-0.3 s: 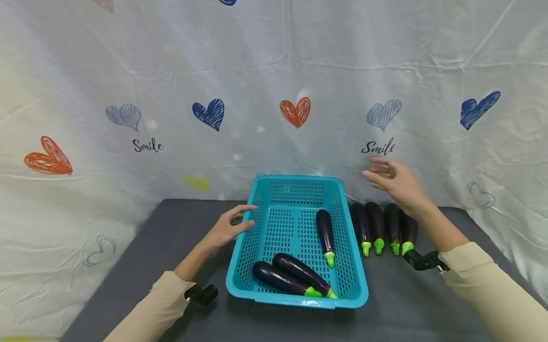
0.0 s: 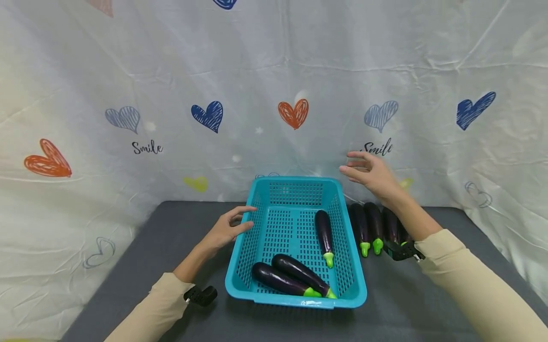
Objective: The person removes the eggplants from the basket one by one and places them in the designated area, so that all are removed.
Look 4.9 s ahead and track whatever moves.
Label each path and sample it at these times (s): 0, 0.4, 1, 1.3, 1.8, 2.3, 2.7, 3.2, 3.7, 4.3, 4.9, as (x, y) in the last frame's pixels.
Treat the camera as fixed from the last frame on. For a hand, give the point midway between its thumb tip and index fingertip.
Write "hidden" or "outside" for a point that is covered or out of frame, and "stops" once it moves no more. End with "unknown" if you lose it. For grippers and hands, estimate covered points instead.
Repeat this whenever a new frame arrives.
purple eggplant with green stem: (324, 236) (324, 236) (324, 236) (324, 236) (324, 236) (324, 236) (324, 236) (324, 236) (315, 237) (307, 245) (303, 241)
right hand: (343, 162) (319, 164) (287, 182) (279, 194) (289, 198) (293, 199) (293, 195) (297, 196) (296, 195) (286, 212) (285, 212)

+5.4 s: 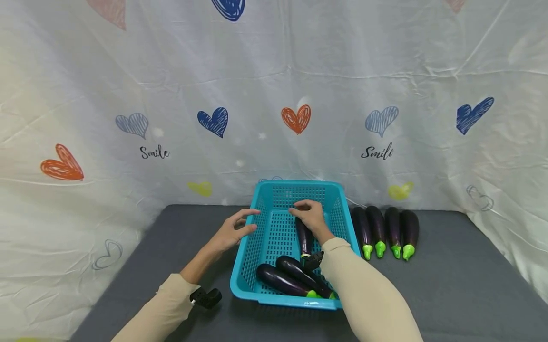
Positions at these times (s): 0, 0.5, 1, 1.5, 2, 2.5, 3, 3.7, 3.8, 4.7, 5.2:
purple eggplant with green stem: (304, 237) (303, 237) (305, 235) (298, 227) (299, 214) (300, 208) (307, 204) (327, 200) (330, 201) (344, 208) (363, 213)
right hand: (290, 209) (288, 216) (290, 215) (289, 204) (292, 192) (294, 191) (302, 187) (325, 182) (327, 183) (344, 190) (363, 195)

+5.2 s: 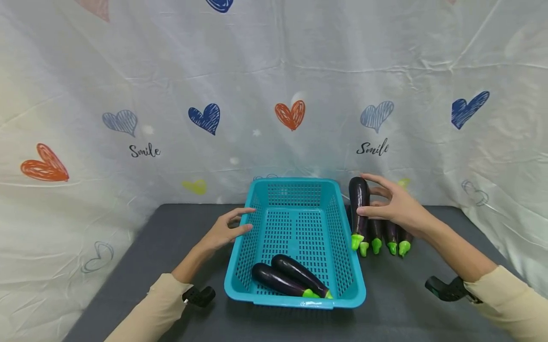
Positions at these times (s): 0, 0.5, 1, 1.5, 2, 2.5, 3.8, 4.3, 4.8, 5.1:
purple eggplant with green stem: (359, 211) (378, 214) (406, 218) (426, 224) (427, 227) (421, 229) stops
right hand: (359, 192) (376, 194) (407, 200) (427, 209) (428, 215) (426, 217) (395, 178) (353, 168) (318, 166) (299, 167)

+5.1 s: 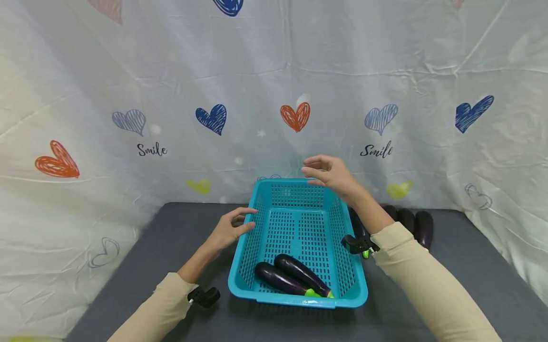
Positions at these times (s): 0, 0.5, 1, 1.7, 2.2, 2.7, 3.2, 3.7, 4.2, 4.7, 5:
right hand: (303, 168) (274, 178) (264, 202) (267, 214) (268, 214) (270, 223) (285, 240) (293, 260) (292, 267) (291, 267) (287, 260)

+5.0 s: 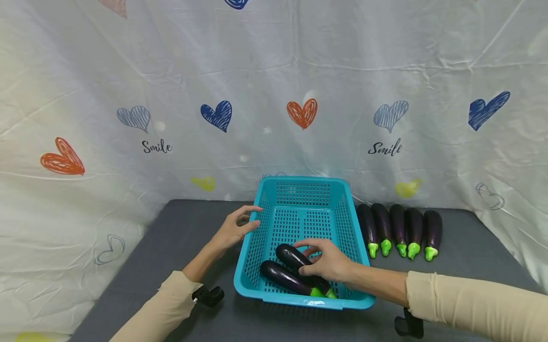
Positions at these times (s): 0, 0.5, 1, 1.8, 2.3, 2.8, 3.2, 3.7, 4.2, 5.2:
purple eggplant with green stem: (304, 268) (300, 263) (299, 254) (301, 247) (308, 239) (319, 233) (332, 225) (371, 212) (410, 215) (449, 230)
right hand: (293, 260) (292, 252) (293, 241) (300, 224) (310, 216) (322, 213) (336, 205) (379, 193) (418, 198) (452, 214)

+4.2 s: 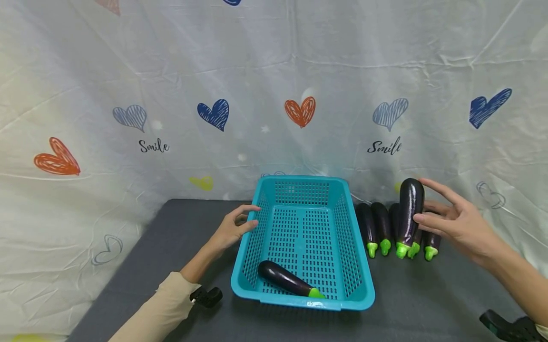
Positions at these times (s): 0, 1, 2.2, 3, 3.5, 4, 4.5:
purple eggplant with green stem: (409, 216) (449, 231) (455, 231) stops
right hand: (418, 198) (452, 214) (460, 218) (457, 218) (456, 211) (425, 210) (391, 207)

